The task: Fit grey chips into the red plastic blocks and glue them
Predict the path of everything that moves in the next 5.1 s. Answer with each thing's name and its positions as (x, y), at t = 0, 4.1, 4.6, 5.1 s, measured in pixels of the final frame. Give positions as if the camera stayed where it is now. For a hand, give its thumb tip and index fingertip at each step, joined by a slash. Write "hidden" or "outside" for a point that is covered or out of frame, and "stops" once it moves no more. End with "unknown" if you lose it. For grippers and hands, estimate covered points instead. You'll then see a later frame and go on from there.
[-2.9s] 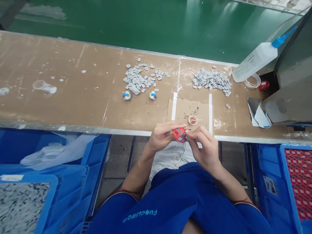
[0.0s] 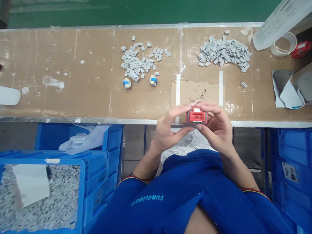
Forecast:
left hand: (195, 130)/(191, 108) (220, 74)/(207, 79) (210, 85)/(201, 87) (170, 102)/(175, 102)

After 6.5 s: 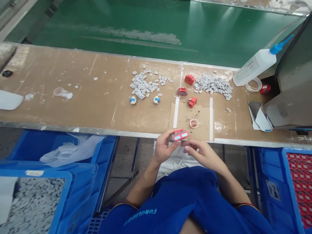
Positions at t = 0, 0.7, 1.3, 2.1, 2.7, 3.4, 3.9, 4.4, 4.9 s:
red plastic block: (180, 135) (184, 130) (183, 130) (181, 131) (181, 130) (175, 129) (177, 128) (186, 132) (186, 133)
thin glue applicator stick: (197, 124) (195, 122) (198, 119) (188, 125) (198, 124) stops
left hand: (180, 142)/(181, 131) (187, 134)/(186, 127) (187, 135)/(185, 126) (184, 133)/(184, 128) (183, 133)/(183, 127) (179, 133)/(177, 125) (180, 133)/(179, 121) (189, 138)/(189, 125) (190, 136)/(189, 126)
right hand: (186, 145)/(183, 149) (197, 126)/(197, 127) (197, 119)/(199, 124) (190, 128)/(191, 127) (198, 125)/(198, 124) (226, 95)/(224, 95) (224, 98)/(223, 97) (193, 131)/(191, 132) (193, 131)/(193, 135)

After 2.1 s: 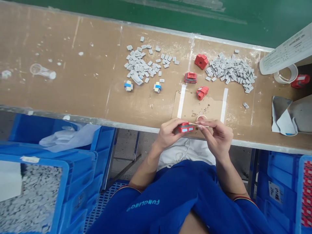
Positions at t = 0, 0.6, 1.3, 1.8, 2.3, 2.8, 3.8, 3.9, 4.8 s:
red plastic block: (186, 128) (185, 127) (179, 125) (181, 126) (192, 134) (192, 134) (192, 139) (192, 137) (188, 136)
thin glue applicator stick: (196, 125) (208, 123) (205, 123) stops
left hand: (188, 131)/(189, 124) (188, 130)/(188, 124) (183, 130)/(182, 120) (185, 132)/(184, 117) (196, 141)/(197, 124) (196, 137)/(197, 124) (196, 149)/(196, 127) (195, 148)/(198, 128) (190, 146)/(195, 129)
right hand: (198, 128)/(199, 127) (207, 124)/(207, 124) (247, 86)/(244, 87) (242, 90)/(241, 89) (201, 134)/(199, 134) (201, 132)/(200, 138) (200, 142)/(196, 141) (198, 144)/(195, 142) (194, 141)/(190, 141)

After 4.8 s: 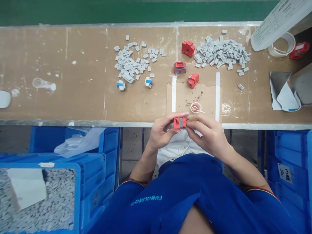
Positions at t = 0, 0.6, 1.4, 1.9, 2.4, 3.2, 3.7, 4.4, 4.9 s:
red plastic block: (180, 123) (179, 120) (299, 120) hidden hidden hidden hidden hidden hidden
red plastic block: (193, 81) (193, 81) (193, 81) (175, 82) (176, 106) (180, 116) stops
thin glue applicator stick: (199, 110) (199, 110) (199, 110) (199, 110) (199, 110) (196, 108) (203, 104) (189, 112) (199, 107)
left hand: (183, 132)/(186, 115) (183, 130)/(185, 112) (191, 84)/(189, 73) (186, 85)/(176, 77) (181, 113)/(179, 102) (184, 122)/(184, 111) stops
right hand: (187, 127)/(184, 128) (186, 124)/(184, 127) (298, 127)/(301, 132) unknown

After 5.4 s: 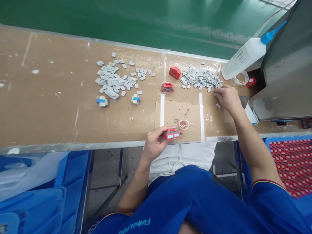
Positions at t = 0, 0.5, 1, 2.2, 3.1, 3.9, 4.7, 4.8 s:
red plastic block: (171, 134) (172, 134) (172, 134) (175, 139) (176, 140) (176, 142) stops
left hand: (175, 137)/(174, 129) (176, 138)/(174, 129) (175, 138)/(174, 129) (177, 141)/(180, 132) (179, 142)/(181, 134) (178, 146)/(181, 138) (176, 146)/(179, 138) (176, 145)/(179, 138)
right hand: (216, 93)/(213, 94) (216, 104)/(210, 102) (203, 109)/(201, 109) (182, 135)/(179, 137) (183, 140)/(181, 144) (182, 144)/(180, 147) (180, 145)/(180, 150) (180, 145)/(179, 149)

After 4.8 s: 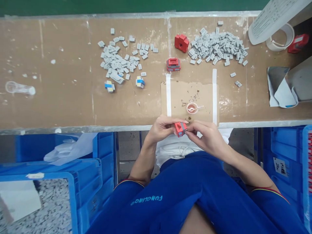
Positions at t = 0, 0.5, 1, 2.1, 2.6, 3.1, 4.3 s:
red plastic block: (181, 128) (184, 124) (184, 123) outside hidden hidden hidden
red plastic block: (173, 64) (173, 64) (173, 64) (175, 61) (158, 95) (172, 113) (174, 117)
left hand: (182, 131)/(187, 123) (185, 132)/(188, 117) (185, 131)/(188, 118) (177, 66)/(174, 61) (161, 92)/(155, 88) (181, 117)/(177, 107) (181, 122)/(178, 111)
right hand: (187, 131)/(186, 135) (190, 129)/(189, 133) (190, 128)/(189, 131) outside outside (204, 116)/(204, 104) (206, 105)/(210, 110)

